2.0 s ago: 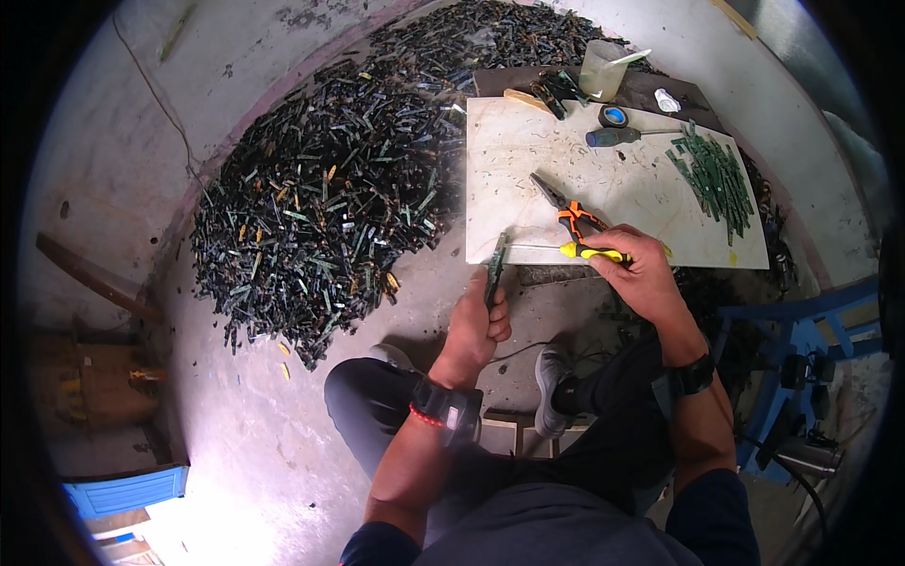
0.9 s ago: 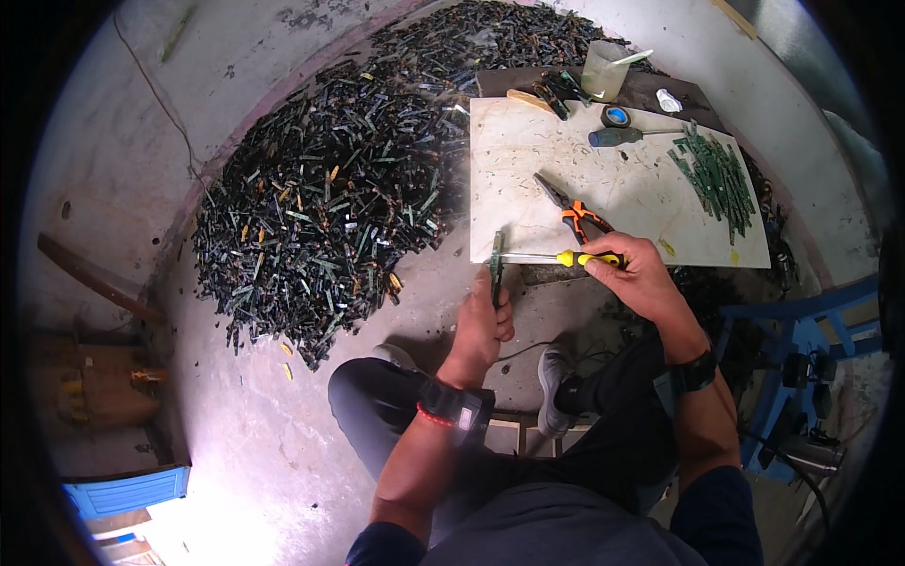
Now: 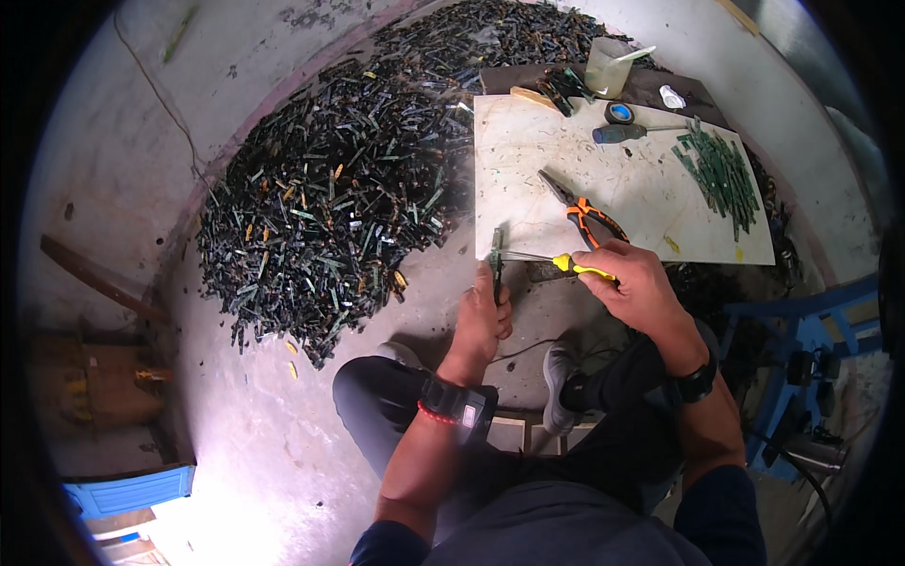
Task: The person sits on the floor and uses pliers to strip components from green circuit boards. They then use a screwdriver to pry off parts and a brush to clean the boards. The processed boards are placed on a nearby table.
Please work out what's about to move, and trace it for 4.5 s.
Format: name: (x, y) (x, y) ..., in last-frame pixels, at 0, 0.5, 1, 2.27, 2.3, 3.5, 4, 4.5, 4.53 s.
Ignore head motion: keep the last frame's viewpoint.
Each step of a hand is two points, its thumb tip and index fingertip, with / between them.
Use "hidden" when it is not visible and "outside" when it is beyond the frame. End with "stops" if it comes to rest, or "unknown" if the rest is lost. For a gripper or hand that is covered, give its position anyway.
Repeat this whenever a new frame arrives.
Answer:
left hand: (481, 262)/(495, 302) (481, 263)/(494, 305) (482, 262)/(493, 303) (481, 259)/(487, 298) (483, 259)/(487, 296) (470, 251)/(474, 288) stops
right hand: (590, 275)/(585, 260) (580, 277)/(578, 263) (578, 271)/(576, 258) (589, 260)/(590, 255) (587, 262)/(588, 255) (579, 274)/(583, 264) (583, 264)/(587, 255) (589, 253)/(593, 258) (591, 252)/(594, 258)

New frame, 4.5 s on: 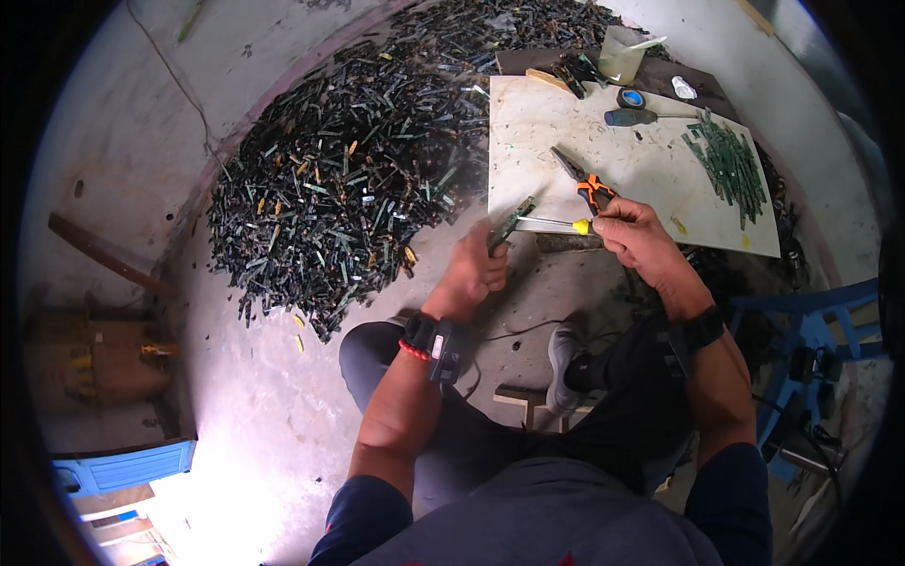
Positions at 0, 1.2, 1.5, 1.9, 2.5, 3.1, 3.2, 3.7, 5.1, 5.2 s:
yellow and black screwdriver: (581, 226) (576, 225) (563, 239) (572, 227) (568, 227) (609, 166) (584, 182) (570, 198) (530, 227) (535, 229)
green circuit board strip: (509, 225) (508, 220) (508, 211) (500, 214) (504, 219) (521, 226) (533, 239) (525, 237) (518, 225) (521, 226)
left hand: (487, 219)/(488, 252) (487, 214)/(487, 248) (488, 210)/(489, 245) (480, 214)/(481, 248) (487, 218)/(489, 252) (500, 224)/(499, 259) (509, 229)/(508, 266) (476, 204)/(502, 249) (513, 227)/(537, 248) (518, 228)/(538, 251)
right hand: (599, 226)/(603, 233) (592, 225)/(599, 231) (583, 241)/(585, 242) (589, 236)/(594, 230) (586, 226)/(589, 229) (612, 189)/(603, 180) (589, 198)/(585, 200) (562, 225)/(566, 227) (520, 250)/(522, 251) (522, 252)/(525, 253)

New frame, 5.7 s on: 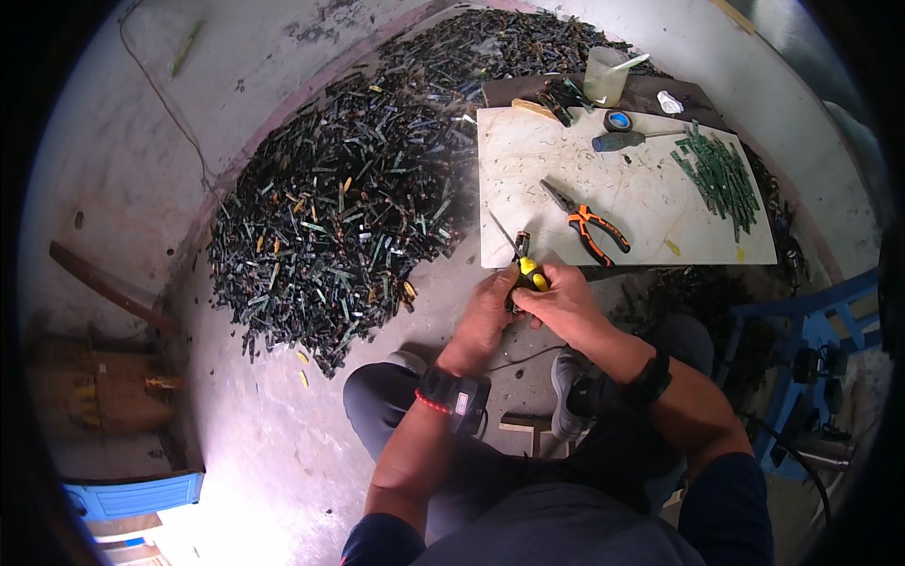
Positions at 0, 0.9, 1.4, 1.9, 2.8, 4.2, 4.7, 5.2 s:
yellow and black screwdriver: (526, 263) (541, 249) (556, 293) (549, 287) (548, 273) (550, 273) (543, 271) (535, 260)
green circuit board strip: (518, 265) (509, 270) (490, 264) (494, 263) (494, 260) (500, 256) stops
left hand: (509, 263)/(533, 280) (496, 265)/(519, 282) (478, 262)/(495, 281) (480, 262)/(499, 284) (482, 258)/(499, 283) (489, 254)/(505, 285) stops
right hand: (516, 292)/(522, 292) (542, 264)/(540, 282) (567, 293)/(559, 313) (558, 290)/(551, 310) (555, 284)/(562, 272) (552, 280)/(550, 262) stops

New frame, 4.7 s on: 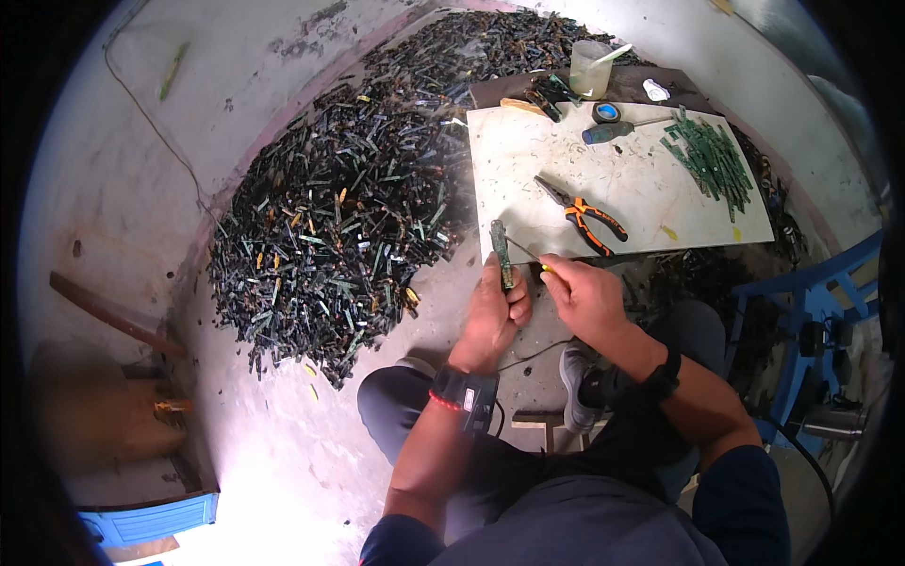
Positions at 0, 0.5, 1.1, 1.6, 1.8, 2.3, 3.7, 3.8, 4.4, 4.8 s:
left hand: (492, 254)/(510, 282) (489, 253)/(507, 280) (490, 252)/(508, 279) (484, 257)/(500, 287) (487, 257)/(503, 287) (485, 255)/(497, 288) (478, 258)/(491, 290) stops
right hand: (551, 277)/(548, 259) (551, 278)/(544, 254) (546, 272)/(543, 253) (553, 263)/(541, 276) (545, 271)/(539, 262) (552, 264)/(544, 269) (545, 262)/(530, 255) (543, 265)/(529, 256) (551, 258)/(534, 251) (550, 253)/(535, 251)

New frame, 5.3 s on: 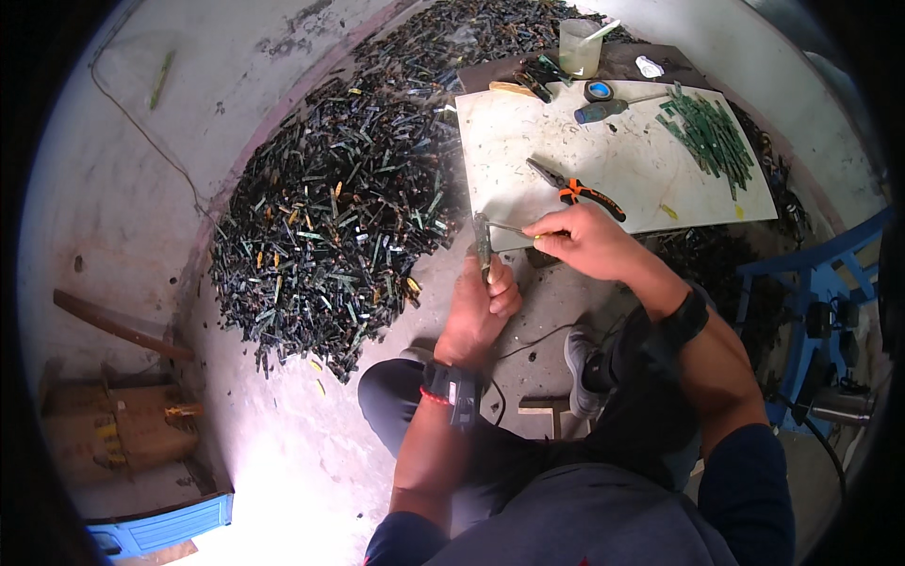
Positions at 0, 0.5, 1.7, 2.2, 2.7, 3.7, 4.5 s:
yellow and black screwdriver: (532, 235) (524, 240) (527, 241) (553, 237) (591, 166) stops
green circuit board strip: (484, 246) (484, 252) (496, 239) (504, 253) (508, 253) (526, 278) (518, 239)
black plastic strip casing: hidden hidden (487, 240) (497, 252) (503, 258) (523, 282) (517, 280)
left hand: (468, 249)/(489, 281) (471, 247)/(488, 283) (485, 237)/(511, 266) (486, 246)/(510, 280) (493, 253)/(512, 291) (509, 274)/(518, 311) (511, 263)/(509, 303)
right hand: (537, 244)/(526, 231) (544, 258)/(533, 239) (528, 253)/(524, 238) (565, 241)/(556, 236) (574, 190)/(574, 155) (548, 269)/(538, 253) (542, 244)/(547, 241)

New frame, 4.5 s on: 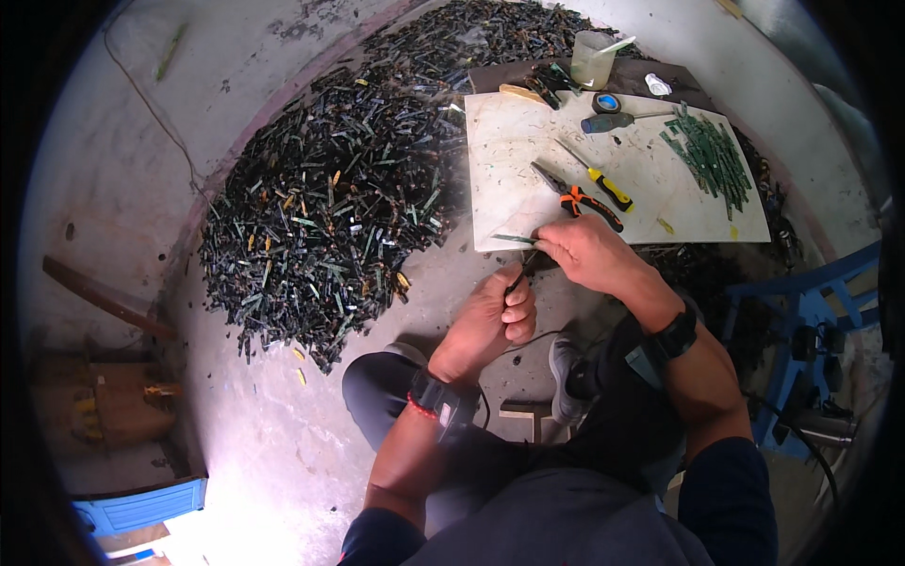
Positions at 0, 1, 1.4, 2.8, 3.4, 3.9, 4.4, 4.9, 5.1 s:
green circuit board strip: (520, 239) (543, 188) (544, 205) (545, 189) (560, 186) (550, 206) (781, 269) (538, 289) (530, 291)
black plastic strip casing: (518, 279) (545, 255) (535, 259) (544, 264) (530, 266) (541, 270) hidden hidden hidden
left hand: (512, 262)/(507, 301) (547, 264)/(548, 311) (539, 273)/(543, 317) (551, 292)/(551, 334) (528, 280)/(537, 323) (541, 287)/(544, 327) (539, 278)/(543, 324) (479, 262)/(507, 300) (510, 273)/(520, 313)
right hand: (544, 246)/(550, 244) (546, 214)/(538, 220) (552, 210)/(534, 223) (540, 218)/(529, 225) (558, 200)/(540, 214) (550, 243)/(543, 255) (766, 280)/(761, 282) (567, 283)/(573, 289) (543, 284)/(553, 294)

